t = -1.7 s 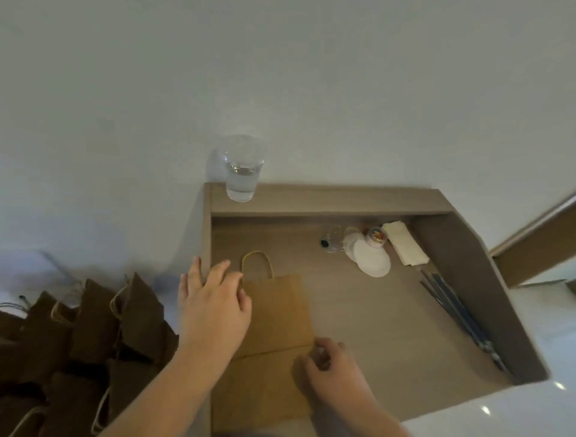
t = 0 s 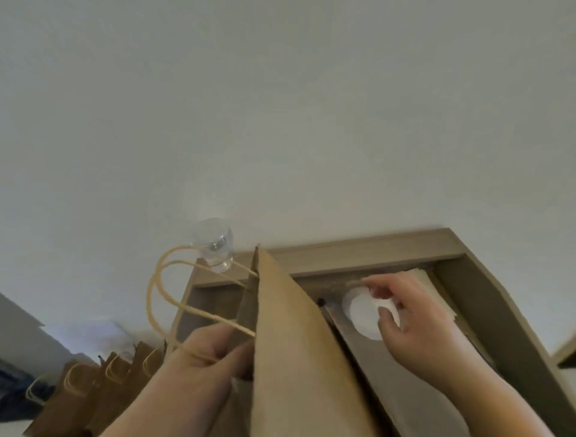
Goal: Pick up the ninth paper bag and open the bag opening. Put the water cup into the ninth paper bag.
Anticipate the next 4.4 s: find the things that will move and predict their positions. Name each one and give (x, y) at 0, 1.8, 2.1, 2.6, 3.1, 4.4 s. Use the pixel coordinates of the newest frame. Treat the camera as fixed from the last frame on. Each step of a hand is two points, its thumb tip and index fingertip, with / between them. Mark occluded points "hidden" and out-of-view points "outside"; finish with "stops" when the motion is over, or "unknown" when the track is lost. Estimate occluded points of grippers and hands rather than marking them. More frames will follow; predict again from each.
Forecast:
brown paper bag: (301, 360) (254, 359) (236, 370) (213, 341) (210, 350) (261, 385)
clear lidded plastic cup: (215, 245) (215, 245) (215, 245) (214, 245) (221, 249) (317, 335)
left hand: (264, 340)/(268, 353) (166, 327)/(163, 292) (180, 334)/(183, 302) (197, 347)/(209, 332) (207, 348)/(203, 315) (240, 326)/(248, 301)
right hand: (374, 311)/(358, 288) (339, 338)/(325, 321) (289, 363)/(274, 349) (179, 236)/(215, 215) (187, 254)/(210, 213) (304, 374)/(302, 282)

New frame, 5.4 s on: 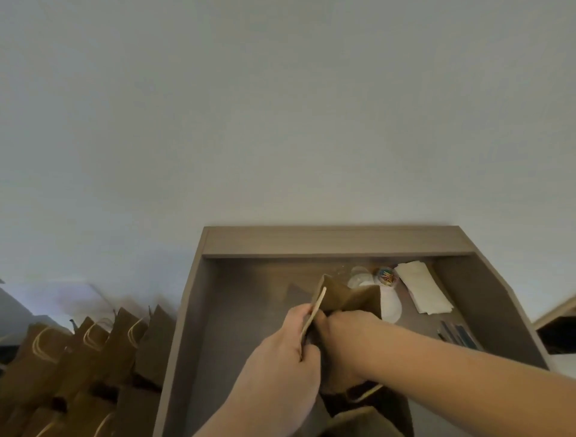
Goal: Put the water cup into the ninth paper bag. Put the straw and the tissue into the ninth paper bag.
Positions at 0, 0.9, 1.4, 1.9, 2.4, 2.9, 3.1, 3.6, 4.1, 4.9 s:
brown paper bag: (351, 392) (318, 339) (381, 349) (384, 352) (385, 357) (390, 353) (388, 347) (390, 338) (387, 337) (389, 346)
wrapped black straw: hidden hidden hidden (455, 333) outside hidden hidden hidden hidden hidden
white tissue: (424, 287) (424, 287) (424, 287) (424, 287) (424, 287) (424, 287) (424, 287) (419, 281) (417, 282) (410, 341)
left hand: (314, 338)/(324, 304) (279, 308)/(286, 279) (341, 323)/(350, 283) (338, 325)/(345, 286) (346, 327)/(348, 287) (348, 325)/(354, 285) (350, 328)/(351, 279) (340, 320)/(346, 274) (340, 323)/(348, 277) (346, 326)/(350, 282)
right hand: (323, 380)/(311, 327) (393, 260)/(367, 295) (445, 268)/(430, 273) (445, 351)/(454, 358) (507, 299)/(513, 309) (466, 304)/(435, 288) (458, 282)/(446, 278) (422, 288)/(426, 289) (431, 284)/(426, 284) (420, 345)/(423, 332)

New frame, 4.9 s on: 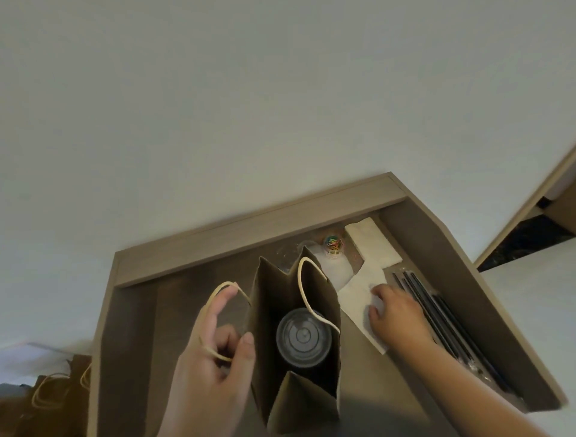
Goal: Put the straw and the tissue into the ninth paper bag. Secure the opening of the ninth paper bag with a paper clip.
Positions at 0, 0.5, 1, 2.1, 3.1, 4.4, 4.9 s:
brown paper bag: (295, 347) (291, 355) (277, 382) (303, 346) (299, 357) (309, 342) (298, 337)
clear lidded plastic cup: (303, 338) (303, 338) (303, 338) (286, 332) hidden hidden hidden
white tissue: (362, 305) (369, 256) (304, 333) (309, 339) (292, 328) hidden hidden
left hand: (249, 336)/(238, 288) (246, 335)/(229, 288) (227, 334)/(219, 290) (260, 309)/(268, 289) (260, 386)/(257, 357) (267, 333)/(267, 326) (264, 334)/(257, 319)
right hand: (371, 307)/(374, 291) (372, 254)/(378, 258) (300, 294)/(304, 305) (343, 392)/(344, 374) (349, 365)/(341, 355) (339, 247)/(332, 244) (351, 251)/(349, 248)

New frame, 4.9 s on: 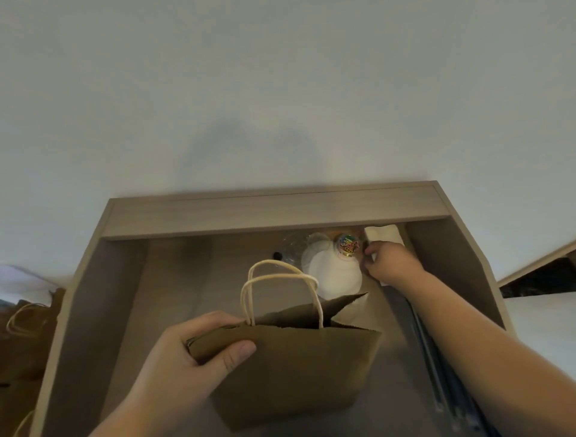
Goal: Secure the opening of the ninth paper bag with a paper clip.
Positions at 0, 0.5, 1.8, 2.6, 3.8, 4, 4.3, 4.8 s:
brown paper bag: (292, 365) (293, 372) outside outside (306, 403) (307, 412) stops
pink paper clip: hidden (366, 259) (343, 399) outside (287, 308) (283, 328) (275, 341) (275, 329)
left hand: (252, 350)/(249, 327) (250, 358)/(246, 333) (341, 423)/(356, 416) (297, 425)/outside (290, 356)/(275, 337) (279, 349)/(285, 370) (278, 347)/(268, 345) (280, 343)/(271, 345)
right hand: (366, 259)/(364, 254) (373, 261)/(374, 257) (339, 421)/(344, 422) outside/(307, 425) (282, 301)/(289, 306) (273, 330)/(286, 335) (272, 340)/(280, 344) (274, 331)/(278, 335)

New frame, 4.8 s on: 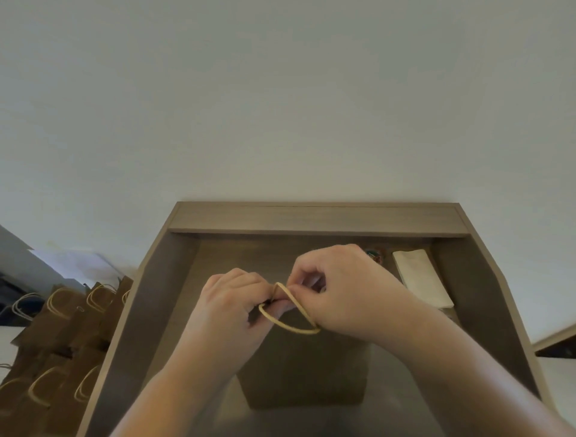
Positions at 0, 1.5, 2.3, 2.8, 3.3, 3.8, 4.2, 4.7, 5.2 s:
brown paper bag: (306, 359) (293, 361) (288, 344) outside outside outside outside outside outside
pink paper clip: (288, 290) hidden (294, 310) (176, 401) hidden hidden hidden hidden hidden
left hand: (291, 299)/(285, 306) (278, 312)/(282, 304) (259, 318)/(271, 305) outside/(135, 417) unknown
right hand: (287, 291)/(290, 295) (284, 309)/(293, 314) (348, 313)/(342, 304) (269, 350)/(259, 340) unknown

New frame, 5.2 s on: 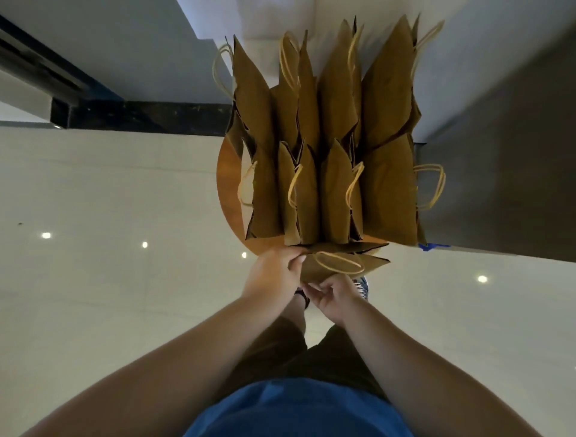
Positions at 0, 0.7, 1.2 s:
brown paper bag: (337, 264) (327, 252) (317, 277)
left hand: (300, 253)/(307, 249) (295, 238)/(298, 232) (298, 241)/(289, 219)
right hand: (320, 295)/(320, 273) (319, 263)/(319, 266) (350, 261)/(345, 265)

